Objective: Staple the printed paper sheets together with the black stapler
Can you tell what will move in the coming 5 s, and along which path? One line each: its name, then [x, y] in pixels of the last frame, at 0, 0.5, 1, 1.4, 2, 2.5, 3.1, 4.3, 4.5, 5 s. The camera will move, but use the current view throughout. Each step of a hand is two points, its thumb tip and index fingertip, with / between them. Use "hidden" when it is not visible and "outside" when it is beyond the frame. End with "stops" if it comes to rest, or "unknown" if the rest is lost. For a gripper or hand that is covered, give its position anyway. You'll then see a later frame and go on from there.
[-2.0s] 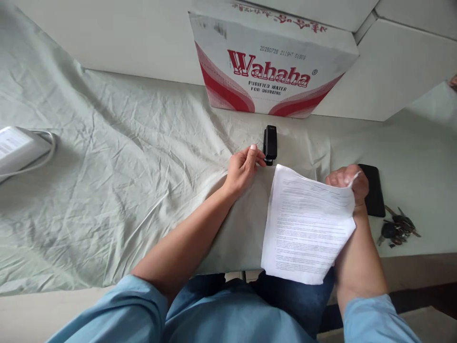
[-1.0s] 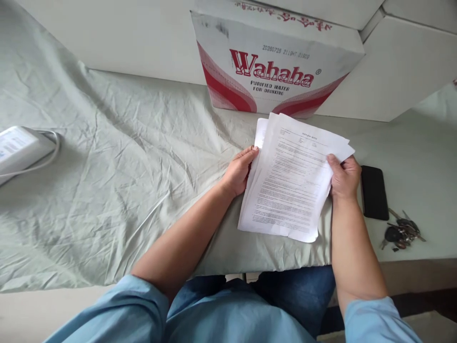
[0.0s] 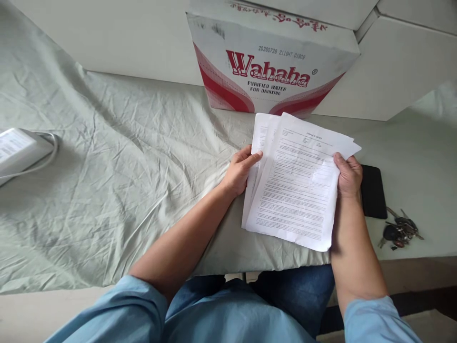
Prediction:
stack of printed paper sheets: [296, 182] [296, 182] [302, 175] [295, 181] [290, 174] [290, 172] [289, 172] [291, 173] [293, 174] [291, 178]
left hand: [266, 151]/[260, 157] [272, 153]/[268, 168] [267, 147]/[266, 159] [268, 148]/[267, 161] [269, 151]/[267, 162] [267, 152]/[266, 159] [269, 155]/[270, 158] [276, 164]/[278, 163] [271, 161]/[271, 160] [275, 161]/[281, 165]
right hand: [335, 153]/[336, 152] [335, 153]/[334, 153] [346, 150]/[344, 152] [334, 153]/[334, 152] [334, 153]/[336, 149] [326, 155]/[325, 157] [328, 154]/[327, 160] [318, 163]/[315, 161] [323, 163]/[320, 159] [321, 166]/[316, 156]

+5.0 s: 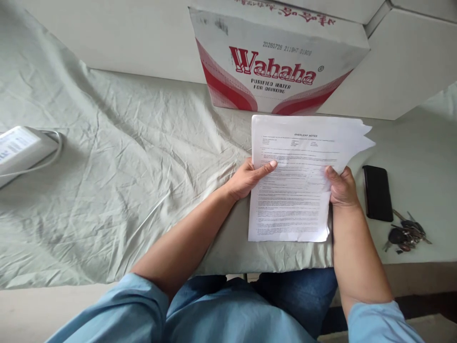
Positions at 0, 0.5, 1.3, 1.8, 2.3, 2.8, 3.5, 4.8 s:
stack of printed paper sheets: [294, 178] [297, 184] [301, 188] [289, 202] [292, 223] [294, 225] [292, 221] [292, 193]
left hand: [278, 161]/[284, 165] [284, 165]/[284, 172] [287, 174]/[285, 178] [272, 146]/[268, 165] [279, 158]/[279, 162] [263, 164]/[269, 153] [259, 167]/[285, 158] [280, 159]/[262, 170]
right hand: [325, 166]/[320, 157] [342, 159]/[335, 161] [356, 154]/[343, 157] [324, 161]/[319, 163] [315, 163]/[317, 174] [309, 167]/[308, 169] [313, 164]/[311, 166] [332, 161]/[336, 154]

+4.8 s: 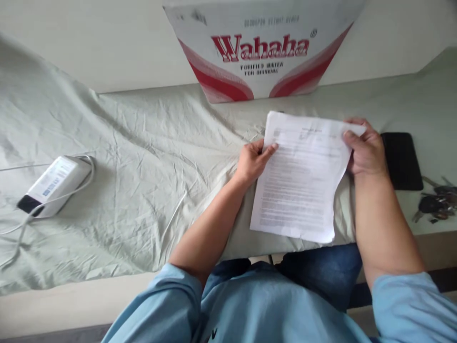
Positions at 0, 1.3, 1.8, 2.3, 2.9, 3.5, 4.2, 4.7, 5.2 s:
stack of printed paper sheets: [301, 175] hidden hidden [301, 157] [303, 158] [301, 160] [299, 160] [298, 160] [294, 160]

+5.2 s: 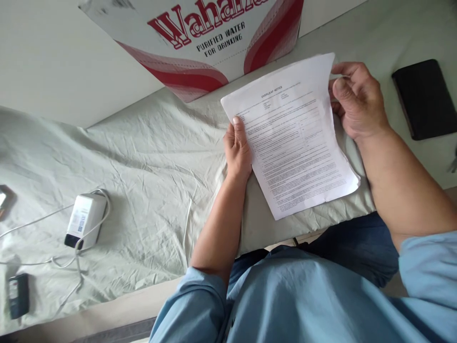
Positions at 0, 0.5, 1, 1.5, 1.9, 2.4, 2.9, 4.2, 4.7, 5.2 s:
stack of printed paper sheets: [289, 138] [280, 118] [300, 154] [322, 174] [322, 177] [323, 181] [321, 179] [323, 178] [309, 162] [290, 147]
black stapler: hidden hidden [265, 108] [265, 108] [265, 108] [265, 108] [265, 108] [265, 108] [261, 96] [261, 96]
left hand: [233, 117]/[250, 115] [213, 115]/[226, 108] [246, 113]/[260, 125] [265, 121]/[260, 130] [268, 137]/[269, 143] [266, 136]/[265, 144] [262, 135]/[263, 141] [252, 134]/[265, 115] [246, 122]/[259, 148] [238, 113]/[244, 120]
right hand: [334, 88]/[329, 74] [313, 117]/[313, 113] [324, 97]/[322, 105] [322, 118]/[324, 118] [320, 107]/[326, 108] [316, 111]/[324, 112] [321, 110]/[327, 110] [327, 116]/[335, 109] [334, 90]/[337, 89] [322, 105]/[330, 103]

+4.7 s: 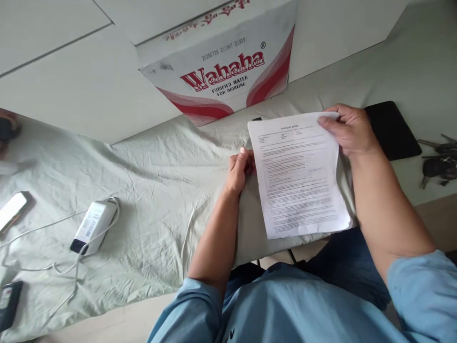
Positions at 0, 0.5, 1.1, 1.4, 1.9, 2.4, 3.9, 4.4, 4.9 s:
stack of printed paper sheets: [300, 176] [283, 164] [290, 160] [289, 159] [293, 155] [290, 155] [314, 160] [312, 174] [306, 184]
left hand: [246, 143]/[257, 164] [240, 136]/[245, 141] [237, 136]/[245, 138] [249, 139]/[252, 143] [238, 135]/[247, 140] [242, 135]/[252, 141] [250, 176]/[241, 157] [256, 187]/[253, 181] [263, 178]/[248, 187]
right hand: [314, 121]/[319, 119] [307, 131]/[316, 129] [315, 119]/[324, 125] [314, 120]/[322, 122] [318, 120]/[323, 119] [314, 121]/[318, 127] [335, 182]/[336, 158] [334, 176]/[339, 161] [354, 178]/[350, 163]

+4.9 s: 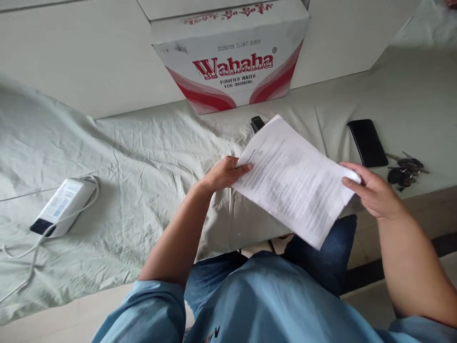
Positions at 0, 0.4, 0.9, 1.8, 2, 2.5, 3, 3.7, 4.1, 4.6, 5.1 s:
stack of printed paper sheets: [296, 181] [304, 206] [300, 193] [301, 186] [296, 192] [290, 182] [282, 175] [285, 165] stops
black stapler: [258, 125] [258, 125] [258, 125] [265, 130] [263, 130] [260, 121] [260, 121] hidden hidden hidden hidden
left hand: [258, 172]/[243, 179] [274, 179]/[264, 184] [252, 152]/[255, 149] [255, 152]/[270, 141] [255, 152]/[268, 138] [254, 149]/[254, 168] [246, 137]/[245, 149] [252, 142]/[253, 146] [248, 138]/[252, 147] stops
right hand: [336, 180]/[333, 167] [303, 161]/[299, 157] [290, 146]/[297, 149] [298, 141]/[302, 143] [303, 151]/[306, 151] [299, 139]/[302, 140] [307, 140]/[314, 137] [311, 131]/[320, 134] [315, 129]/[324, 134] [310, 130]/[318, 135] [309, 130]/[316, 136]

